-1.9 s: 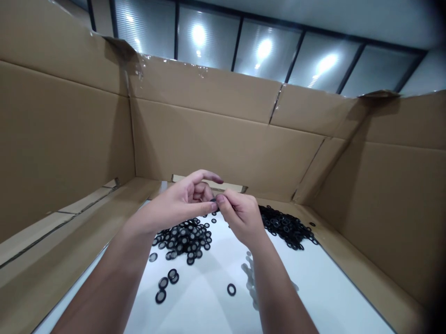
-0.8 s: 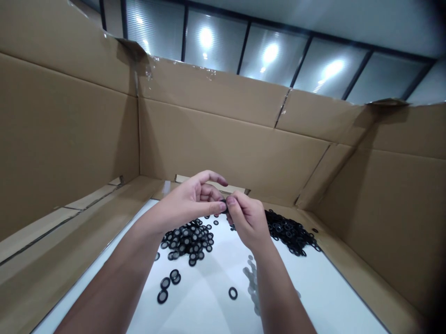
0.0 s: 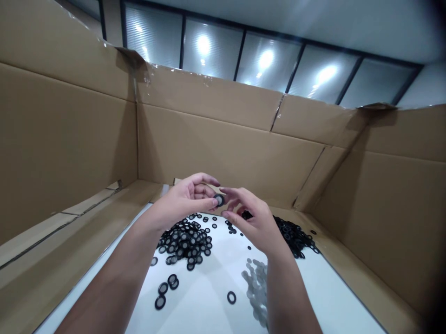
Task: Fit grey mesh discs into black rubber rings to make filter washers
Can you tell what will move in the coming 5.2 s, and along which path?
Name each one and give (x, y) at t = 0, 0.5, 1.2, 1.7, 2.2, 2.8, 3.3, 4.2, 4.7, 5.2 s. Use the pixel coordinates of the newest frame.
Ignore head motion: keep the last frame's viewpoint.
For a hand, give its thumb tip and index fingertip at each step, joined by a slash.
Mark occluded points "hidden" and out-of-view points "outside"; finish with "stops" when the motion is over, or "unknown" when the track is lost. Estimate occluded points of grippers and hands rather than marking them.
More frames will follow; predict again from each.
black rubber ring with grey mesh: (219, 199) (220, 202) (220, 212) (218, 208) (219, 209) (210, 197) hidden hidden hidden hidden
left hand: (222, 201)/(221, 187) (222, 200)/(221, 184) (224, 212)/(227, 194) (221, 208)/(226, 191) (222, 209)/(224, 190) (212, 197)/(214, 182) (194, 197)/(193, 196) (226, 301)/(238, 297) (226, 304)/(231, 300) (225, 306)/(229, 302)
right hand: (223, 212)/(219, 193) (226, 206)/(225, 202) (225, 203)/(231, 222) (223, 207)/(222, 209) (215, 217)/(218, 201) (210, 209)/(226, 196) (227, 198)/(232, 190) (281, 236)/(281, 230) (270, 262)/(267, 255) (276, 298)/(272, 298)

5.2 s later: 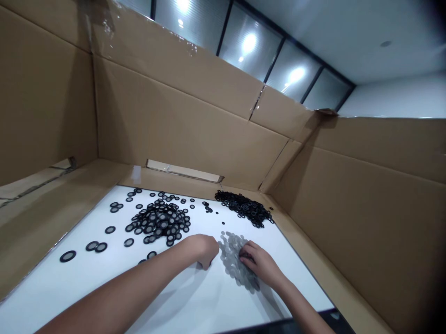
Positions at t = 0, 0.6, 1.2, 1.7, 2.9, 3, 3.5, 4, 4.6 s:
black rubber ring: (210, 263) (212, 262) (214, 257) (214, 248) (211, 156) (214, 156) (221, 159) (221, 159) (218, 156)
left hand: (203, 270)/(206, 266) (204, 269)/(207, 266) (205, 268)/(207, 264) (208, 255)/(211, 254) (207, 160)/(210, 171) (209, 163)/(211, 172) (212, 166)/(214, 174) (212, 166)/(209, 180) (214, 165)/(210, 170)
right hand: (243, 258)/(240, 258) (242, 251)/(238, 252) (248, 258)/(243, 254) (245, 253)/(242, 251) (210, 171)/(206, 166) (211, 172)/(206, 166) (218, 166)/(214, 179) (212, 168)/(217, 187) (214, 167)/(211, 178)

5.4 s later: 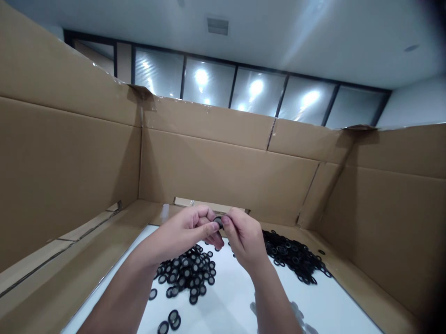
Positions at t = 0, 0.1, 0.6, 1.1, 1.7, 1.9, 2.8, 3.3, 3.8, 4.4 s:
black rubber ring: (219, 223) (218, 221) (223, 228) (223, 225) (232, 229) (225, 232) (219, 232) (225, 222) (215, 227) (221, 229)
grey mesh disc: (219, 223) (218, 221) (223, 227) (223, 225) (232, 229) (225, 232) (219, 232) (225, 221) (215, 226) (221, 229)
left hand: (223, 223)/(220, 232) (223, 222)/(221, 230) (227, 228)/(222, 235) (229, 225)/(226, 231) (238, 232)/(229, 238) (232, 240)/(224, 242) (227, 234)/(216, 241) (230, 220)/(227, 231) (221, 229)/(216, 236) (227, 231)/(216, 239)
right hand: (225, 218)/(226, 231) (224, 218)/(225, 231) (225, 218)/(234, 237) (228, 216)/(234, 237) (236, 216)/(241, 238) (229, 222)/(240, 242) (226, 221)/(232, 243) (231, 217)/(232, 237) (220, 223)/(229, 239) (226, 220)/(234, 241)

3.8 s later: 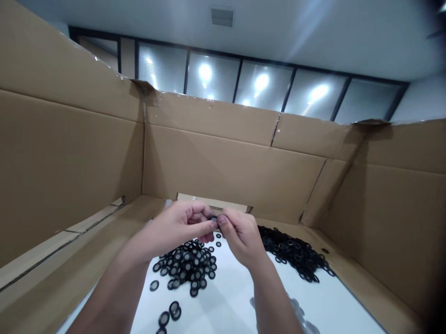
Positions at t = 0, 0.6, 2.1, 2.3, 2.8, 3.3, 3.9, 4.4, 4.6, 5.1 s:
black rubber ring: (215, 222) (220, 224) (218, 224) (220, 222) (218, 216) (217, 217) (219, 216) (221, 217) (220, 215) (204, 207)
grey mesh disc: (215, 221) (220, 224) hidden (220, 222) (218, 216) (217, 217) (219, 216) (221, 217) (220, 215) (203, 207)
left hand: (220, 224)/(215, 230) (226, 226)/(215, 234) (223, 225)/(218, 229) (222, 222)/(221, 228) (221, 214)/(221, 206) (223, 217)/(223, 200) (223, 215)/(222, 199) (225, 216)/(223, 201) (223, 214)/(222, 200) (207, 208)/(205, 200)
right hand: (219, 218)/(228, 234) (226, 215)/(233, 236) (219, 218)/(227, 234) (224, 214)/(229, 234) (219, 223)/(212, 208) (213, 226)/(217, 210) (219, 222)/(219, 212) (218, 223)/(222, 208) (219, 222)/(218, 208) (216, 216)/(229, 200)

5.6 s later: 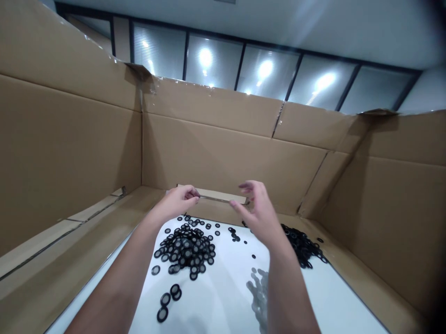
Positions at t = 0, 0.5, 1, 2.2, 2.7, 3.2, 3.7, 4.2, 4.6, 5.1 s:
black rubber ring: hidden hidden hidden (276, 245) (270, 238) (217, 201) (211, 200) (218, 202) (218, 202) (221, 206)
grey mesh disc: hidden hidden hidden hidden (286, 274) (217, 206) (212, 201) (218, 202) (218, 201) (221, 206)
left hand: (200, 198)/(200, 199) (206, 197)/(204, 198) (223, 219)/(223, 221) (282, 251)/(280, 244) (274, 243)/(272, 240) (220, 201)/(220, 200) (213, 192)/(220, 195) (219, 201)/(222, 197) (220, 200)/(224, 196) (222, 207)/(224, 201)
right hand: (235, 200)/(241, 188) (284, 270)/(283, 269) (261, 299)/(258, 293) (275, 291)/(272, 291) (286, 272)/(283, 272) (222, 204)/(221, 205) (217, 197)/(214, 199) (222, 197)/(225, 209) (222, 198)/(224, 210) (227, 199)/(226, 213)

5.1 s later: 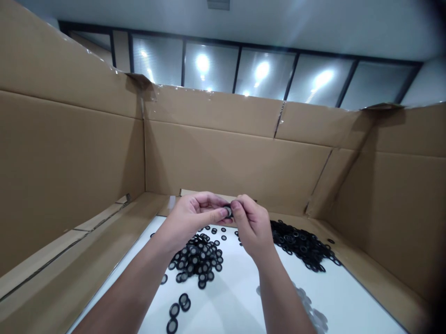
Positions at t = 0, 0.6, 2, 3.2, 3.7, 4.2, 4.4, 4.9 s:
black rubber ring: (228, 212) (224, 215) (231, 211) (225, 212) (218, 218) (219, 211) stops
grey mesh disc: (228, 212) (224, 215) (231, 211) (225, 212) (218, 218) (219, 211) stops
left hand: (229, 212)/(231, 205) (228, 214)/(229, 211) (234, 212)/(231, 198) (228, 211)/(227, 194) (220, 219)/(220, 198) (221, 211)/(222, 193) (224, 212)/(223, 188) (225, 211)/(222, 186)
right hand: (234, 203)/(233, 218) (228, 208)/(235, 224) (235, 203)/(240, 223) (230, 204)/(235, 223) (224, 211)/(229, 230) (225, 207)/(226, 225) (226, 206)/(227, 223) (227, 204)/(232, 225)

